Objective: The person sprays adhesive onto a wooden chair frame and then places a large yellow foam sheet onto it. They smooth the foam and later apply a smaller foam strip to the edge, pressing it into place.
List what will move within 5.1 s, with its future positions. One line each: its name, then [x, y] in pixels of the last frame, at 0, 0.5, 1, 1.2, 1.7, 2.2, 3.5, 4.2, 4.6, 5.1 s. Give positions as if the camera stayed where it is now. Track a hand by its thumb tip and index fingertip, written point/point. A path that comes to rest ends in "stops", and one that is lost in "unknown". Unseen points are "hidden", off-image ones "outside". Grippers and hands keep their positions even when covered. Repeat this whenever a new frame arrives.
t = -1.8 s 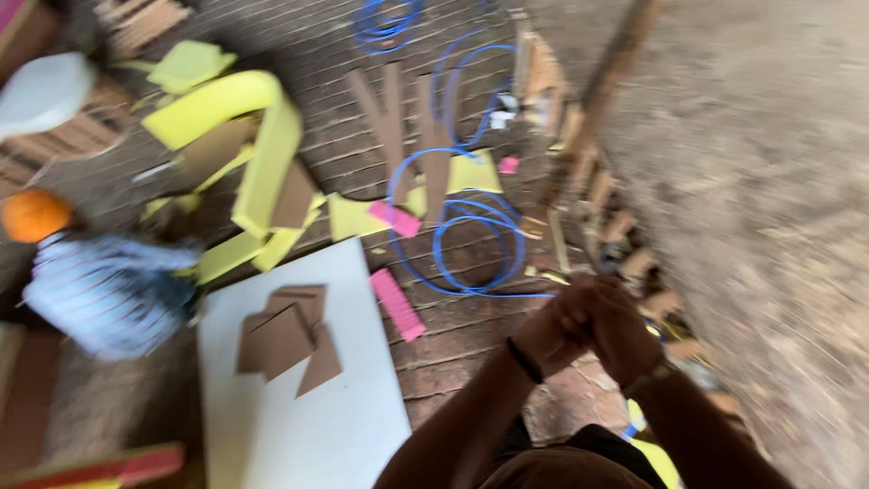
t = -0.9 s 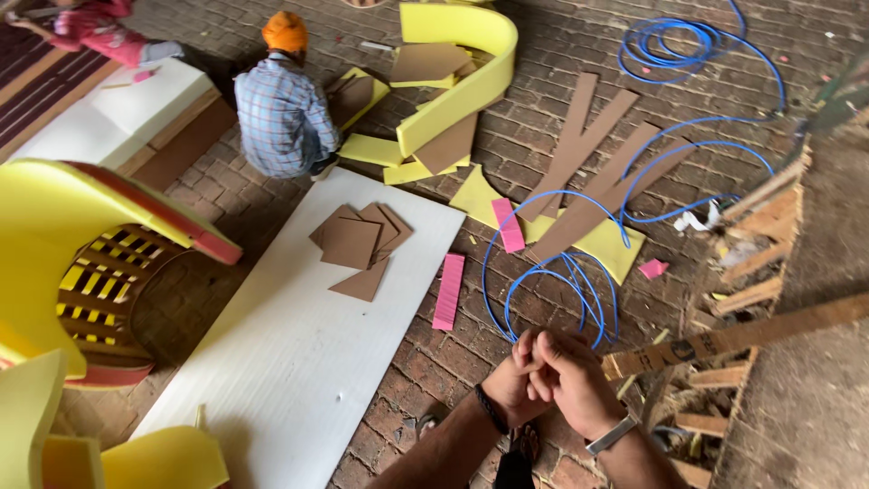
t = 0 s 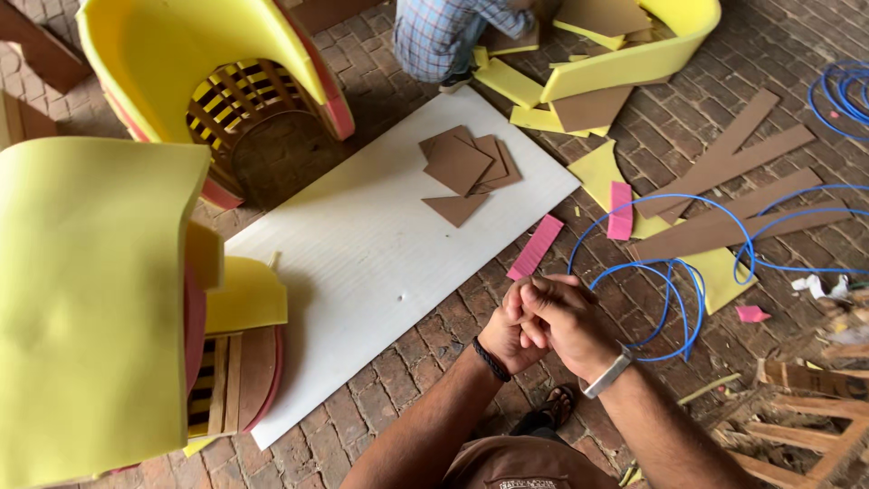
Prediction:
left hand: [539, 291]/[566, 283] [467, 283]/[493, 265] [542, 262]/[568, 248] [551, 266]/[580, 256] [492, 290]/[500, 264] [363, 389]/[364, 351] outside/[119, 475] outside outside outside
right hand: [529, 284]/[523, 314] [456, 285]/[452, 310] [528, 259]/[524, 291] [532, 263]/[527, 289] [479, 285]/[483, 313] [342, 402]/[371, 424] outside outside outside outside

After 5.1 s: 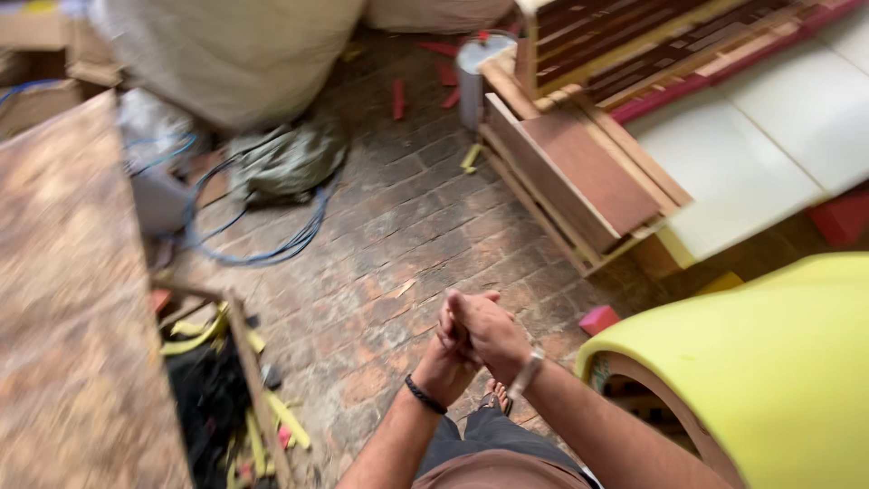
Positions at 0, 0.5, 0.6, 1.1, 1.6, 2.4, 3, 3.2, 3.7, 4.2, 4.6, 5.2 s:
left hand: [462, 313]/[493, 294] [499, 190]/[527, 197] [499, 168]/[525, 177] [475, 113]/[498, 118] [504, 44]/[526, 63] [490, 119]/[487, 160] [446, 230]/[431, 267] [448, 247]/[447, 286] [550, 257]/[545, 273] [610, 296]/[605, 318] [607, 290]/[604, 309] [585, 269]/[581, 289]
right hand: [457, 291]/[445, 326] [500, 165]/[477, 194] [501, 143]/[476, 172] [476, 84]/[460, 113] [505, 7]/[485, 36] [498, 96]/[482, 93] [448, 212]/[451, 203] [459, 250]/[451, 235] [564, 218]/[578, 231] [680, 370]/[740, 403] [700, 407]/[783, 448] [744, 453]/outside

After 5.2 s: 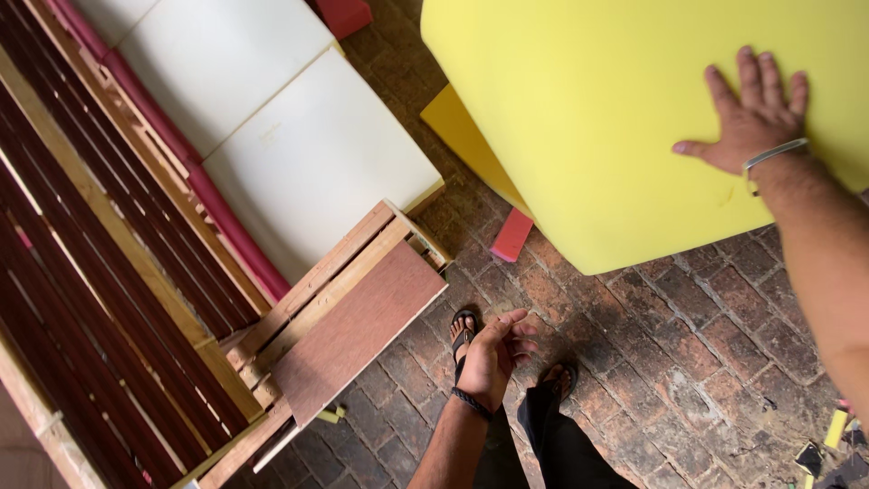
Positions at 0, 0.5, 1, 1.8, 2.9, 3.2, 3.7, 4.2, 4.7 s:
left hand: [504, 317]/[524, 313] [525, 280]/[541, 283] [756, 343]/[765, 356] outside outside outside outside outside outside
right hand: [671, 148]/[710, 63] [554, 223]/[564, 182] [693, 419]/[689, 408] [864, 424]/[855, 412] outside outside outside outside outside

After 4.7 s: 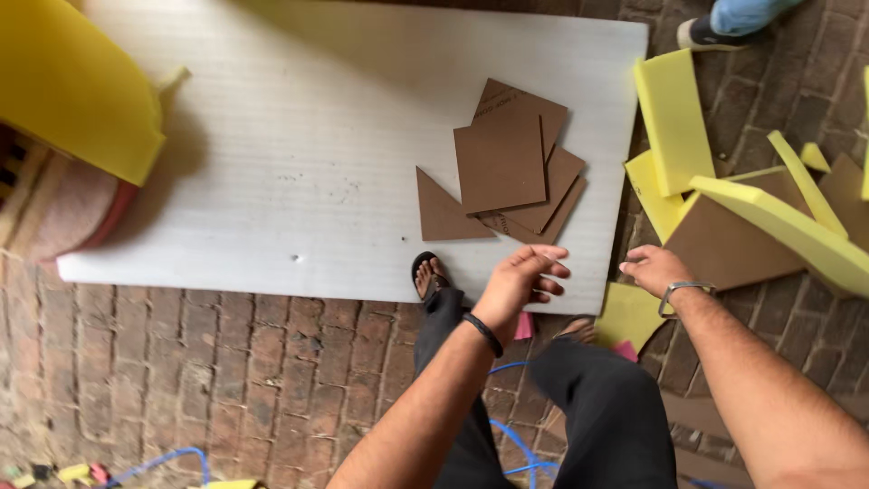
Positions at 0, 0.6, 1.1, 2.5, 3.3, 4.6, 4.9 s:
small yellow foam strip: [675, 122] [675, 122] [700, 100] outside outside outside outside
left hand: [545, 256]/[557, 255] [605, 241]/[609, 239] [589, 270]/[589, 266] outside outside outside outside
right hand: [613, 264]/[621, 252] [621, 193]/[627, 150] [672, 180]/[682, 159] [34, 347]/[38, 313] outside [26, 380]/[53, 358] [14, 372]/[42, 352]

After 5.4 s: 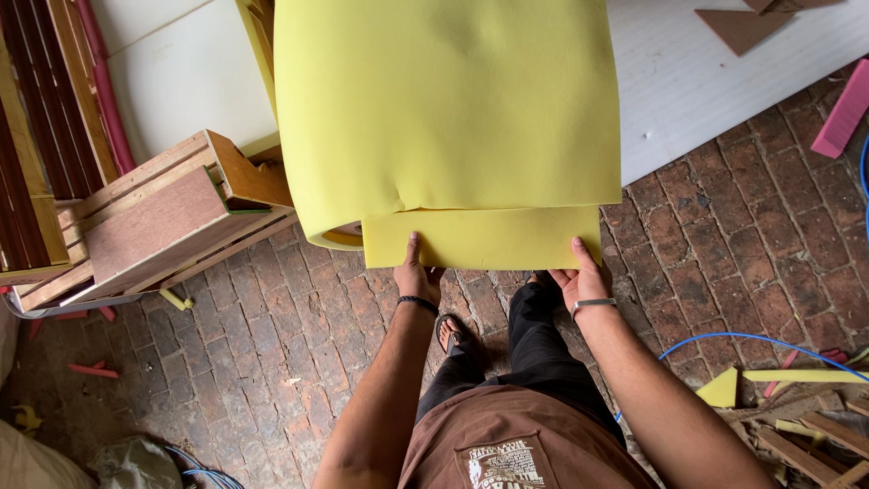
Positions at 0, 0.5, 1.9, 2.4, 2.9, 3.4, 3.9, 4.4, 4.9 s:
small yellow foam strip: [482, 238] [520, 266] [482, 146] [552, 124] stops
blue air hose: [740, 336] [740, 336] [740, 336] [740, 336] [740, 336] [740, 336] [706, 363] [738, 386] [580, 205]
left hand: [413, 235]/[413, 238] [425, 269]/[432, 263] [366, 175]/[377, 173] [434, 210]/[451, 229] [634, 296]/[623, 304] outside outside outside [599, 398]/[588, 376]
right hand: [578, 240]/[574, 239] [618, 271]/[607, 269] [592, 156]/[581, 155] [628, 265]/[627, 260] outside outside outside outside [581, 395]/[664, 380]

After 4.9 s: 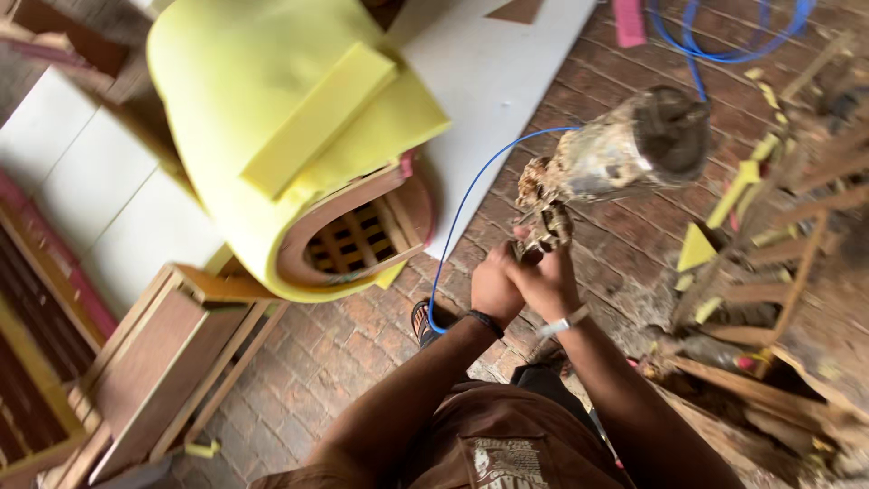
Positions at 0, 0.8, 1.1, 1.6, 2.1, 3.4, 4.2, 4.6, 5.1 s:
small yellow foam strip: [319, 120] [327, 108] [344, 150] [337, 146] [349, 142] [356, 141] [357, 147] [352, 142] [360, 141]
metal adhesive spray gun: [611, 160] [464, 186] [460, 190] [445, 191] [461, 188] [455, 171] [522, 172] [481, 171] [404, 182]
blue air hose: [482, 170] [478, 298] [468, 240] [464, 316] [457, 312] [465, 320] [467, 260] [462, 304] [581, 169]
left hand: [538, 264]/[524, 256] [323, 180]/[323, 145] [325, 189]/[335, 154] [363, 198]/[365, 141] [367, 174]/[371, 144] [360, 167]/[387, 151] [355, 168]/[384, 150] [357, 167]/[372, 147] [332, 163]/[365, 150]
right hand: [500, 252]/[546, 201] [460, 254]/[475, 243] [457, 261]/[468, 250] [445, 259]/[458, 245] [450, 253]/[464, 239] [452, 240]/[461, 230] [488, 231]/[502, 222] [457, 238]/[465, 232] [402, 259]/[407, 251]

